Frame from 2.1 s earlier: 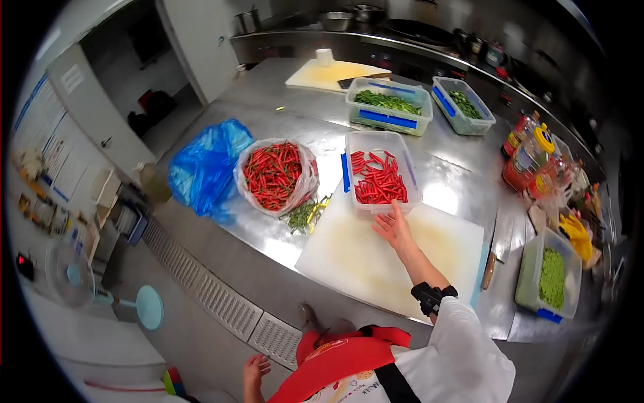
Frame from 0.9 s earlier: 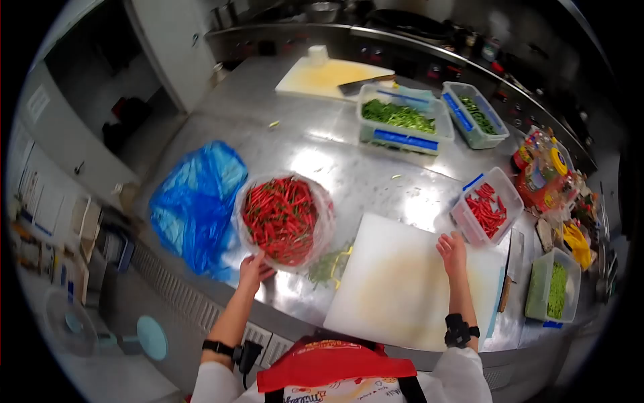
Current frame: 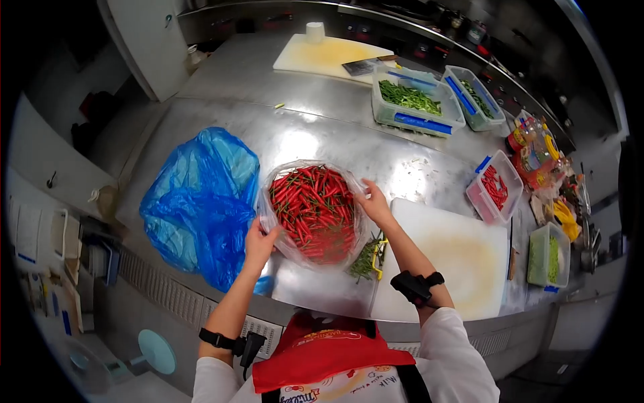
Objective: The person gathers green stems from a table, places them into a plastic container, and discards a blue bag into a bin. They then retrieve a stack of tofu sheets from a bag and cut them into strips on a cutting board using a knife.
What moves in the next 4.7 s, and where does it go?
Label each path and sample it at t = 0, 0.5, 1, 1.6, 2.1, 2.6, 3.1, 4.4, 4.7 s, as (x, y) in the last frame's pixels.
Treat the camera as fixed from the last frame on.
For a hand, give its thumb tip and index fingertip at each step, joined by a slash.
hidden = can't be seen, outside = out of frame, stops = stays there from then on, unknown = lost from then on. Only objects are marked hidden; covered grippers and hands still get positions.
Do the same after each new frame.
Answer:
clear plastic bag of red chilies: (313, 212) (337, 189) (418, 173) (425, 174) stops
blue plastic bag: (201, 205) (201, 205) (201, 205) (201, 205) (204, 192) (265, 213) (280, 220) stops
pile of green stems: (367, 258) (367, 258) (367, 258) (367, 258) (367, 258) (367, 258) (359, 259) (349, 262) (341, 260)
left hand: (277, 225)/(264, 214) (282, 185)/(283, 178) (382, 162)/(380, 156) (247, 242)/(213, 214) (220, 203)/(222, 195) (313, 227)/(305, 239) (255, 266)/(231, 240) (375, 255)/(372, 247) (376, 252)/(371, 243)
right hand: (356, 193)/(362, 180) (408, 165)/(410, 159) (473, 172)/(473, 165) (475, 230)/(477, 224) (436, 229)/(435, 225) (399, 241)/(396, 232) (367, 266)/(371, 240) (392, 274)/(393, 268) (381, 271)/(383, 265)

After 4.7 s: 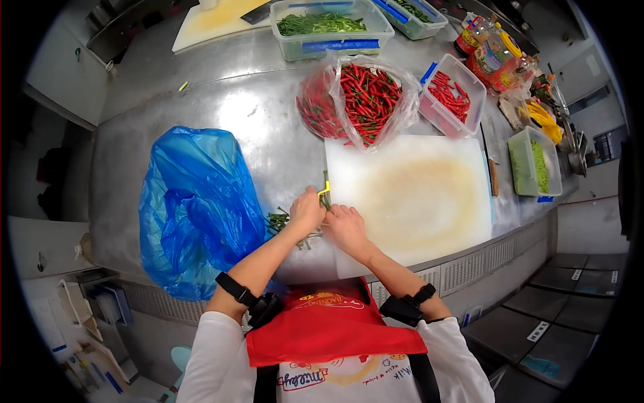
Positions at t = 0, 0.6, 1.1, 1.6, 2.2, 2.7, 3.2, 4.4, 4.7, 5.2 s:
pile of green stems: (287, 224) (288, 225) (297, 233) (275, 219) (275, 232) (275, 232) (282, 236) hidden hidden hidden
left hand: (319, 206)/(311, 197) (324, 202)/(315, 196) (325, 190)/(326, 174) (305, 235)/(304, 229) (261, 268)/(257, 215) (262, 263)/(257, 218) (295, 264)/(272, 218) (232, 389)/(230, 387) (187, 386)/(188, 384) (171, 376)/(173, 374)
right hand: (328, 227)/(328, 220) (328, 228)/(330, 223) (325, 227)/(329, 226) (326, 230)/(331, 228) (318, 241)/(315, 219) (303, 234)/(303, 230) (325, 229)/(319, 223) (158, 328)/(158, 327) (110, 309)/(111, 310) (78, 320)/(80, 321)

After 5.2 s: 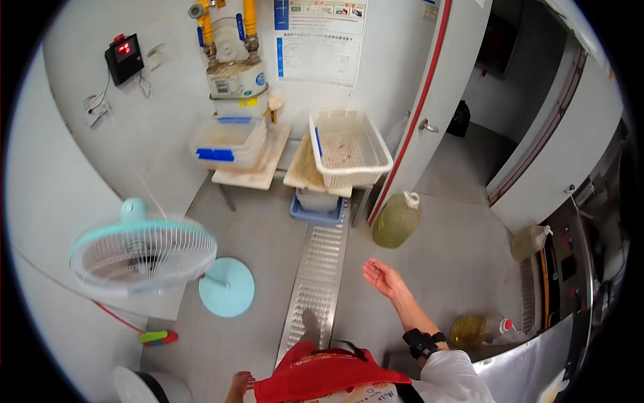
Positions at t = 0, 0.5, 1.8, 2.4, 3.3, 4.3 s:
large clear container with blue clips: (347, 144) (346, 141) (376, 183) (445, 331) outside outside
left hand: (250, 374)/(250, 371) (252, 319)/(254, 318) (284, 273)/(285, 273) (427, 321)/(415, 316) outside outside
right hand: (376, 263)/(370, 261) (380, 161)/(376, 162) (433, 224)/(432, 212) (445, 398)/(454, 387) outside unknown

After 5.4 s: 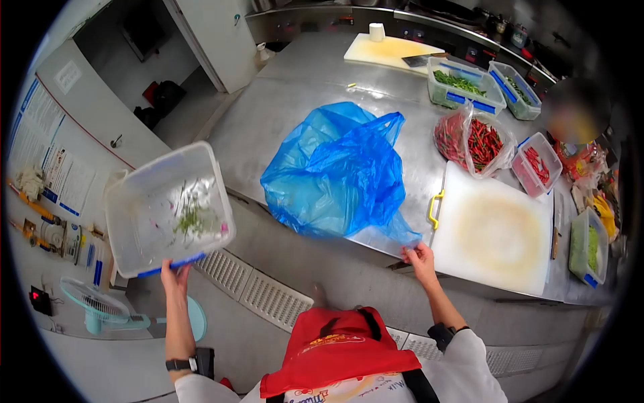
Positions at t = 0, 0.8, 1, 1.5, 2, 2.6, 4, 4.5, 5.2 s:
clear plastic bag of red chilies: (473, 141) (473, 141) (472, 139) (464, 138) (380, 64) (352, 82) stops
pile of green stems: (193, 218) (271, 105) stops
large clear container with blue clips: (169, 211) (255, 107) stops
left hand: (169, 257)/(173, 256) (264, 129)/(266, 134) (269, 149)/(268, 148) (278, 162)/(275, 157) (262, 166)/(261, 160) (215, 135)/(213, 133) (192, 190)/(194, 189) (201, 183)/(202, 183) (198, 169)/(199, 168)
right hand: (407, 249)/(403, 248) (453, 171)/(490, 153) (458, 138)/(475, 115) (489, 118)/(484, 119) (398, 44)/(397, 38) (213, 156)/(210, 152) (204, 202)/(201, 198) (208, 207)/(213, 198) (206, 206)/(206, 195)

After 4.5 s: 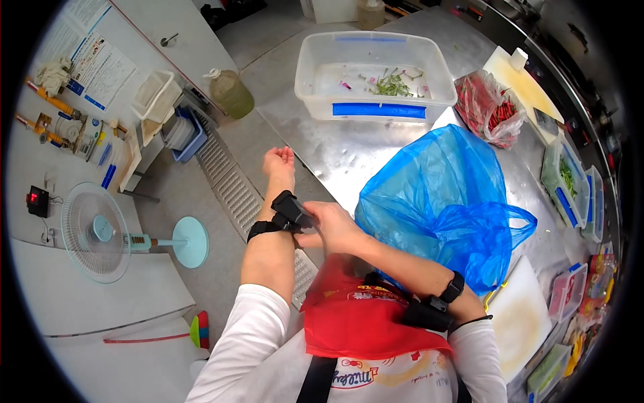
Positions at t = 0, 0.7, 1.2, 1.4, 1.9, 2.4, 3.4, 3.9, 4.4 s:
blue plastic bag: (438, 207) (438, 207) (439, 207) (439, 213) (459, 196) (456, 240) (466, 228) (456, 232) (463, 238)
folded stack of tofu sheets: hidden hidden hidden hidden hidden (460, 269) (451, 262) (447, 259) (444, 256)
left hand: (273, 148)/(275, 150) (276, 131)/(279, 131) (430, 217)/(436, 201) (459, 242)/(467, 224) (499, 181)/(506, 168) (394, 313)/(411, 304) (464, 263)/(468, 255) (385, 277)/(392, 273) (423, 288)/(431, 285)
right hand: (301, 242)/(307, 222) (300, 246)/(305, 229) (525, 221)/(525, 220) (499, 259)/(507, 251) (538, 249)/(533, 236) (552, 284)/(561, 276) (472, 266)/(471, 257) (464, 264)/(474, 256) (468, 244)/(463, 246)

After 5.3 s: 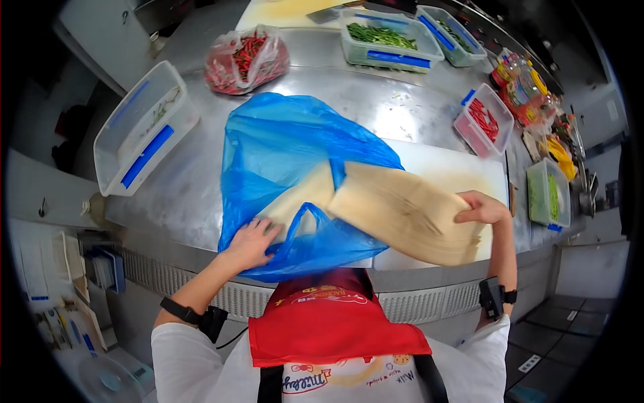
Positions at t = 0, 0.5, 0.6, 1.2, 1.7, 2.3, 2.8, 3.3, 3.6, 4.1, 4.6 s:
blue plastic bag: (297, 176) (302, 178) (301, 178) (290, 172) (299, 180) (302, 183) (299, 181) (267, 179) (233, 167) (246, 175) (295, 154)
folded stack of tofu sheets: (406, 213) (442, 198) (449, 200) stops
large stack of tofu sheets: (297, 201) (269, 215) (262, 214) (262, 207) (285, 227) (278, 201) (271, 189) (307, 164) (327, 159) (401, 184) (421, 188)
left hand: (271, 253)/(281, 226) (258, 232)/(234, 223) (257, 222)/(236, 218) (249, 221)/(239, 207) (256, 228)/(255, 219) (255, 195)/(256, 182) (261, 184)/(263, 175) (254, 234)/(263, 212) (202, 203)/(202, 199) (162, 199)/(163, 191) (305, 179)/(328, 148)
right hand: (456, 223)/(443, 209) (470, 189)/(472, 179) (424, 201)/(416, 197) (311, 218)/(302, 208) (326, 272)/(320, 268) (354, 232)/(355, 233) (296, 213)/(290, 193) (293, 159)/(296, 156) (350, 118)/(344, 98) (471, 173)/(465, 157) (482, 186)/(480, 169)

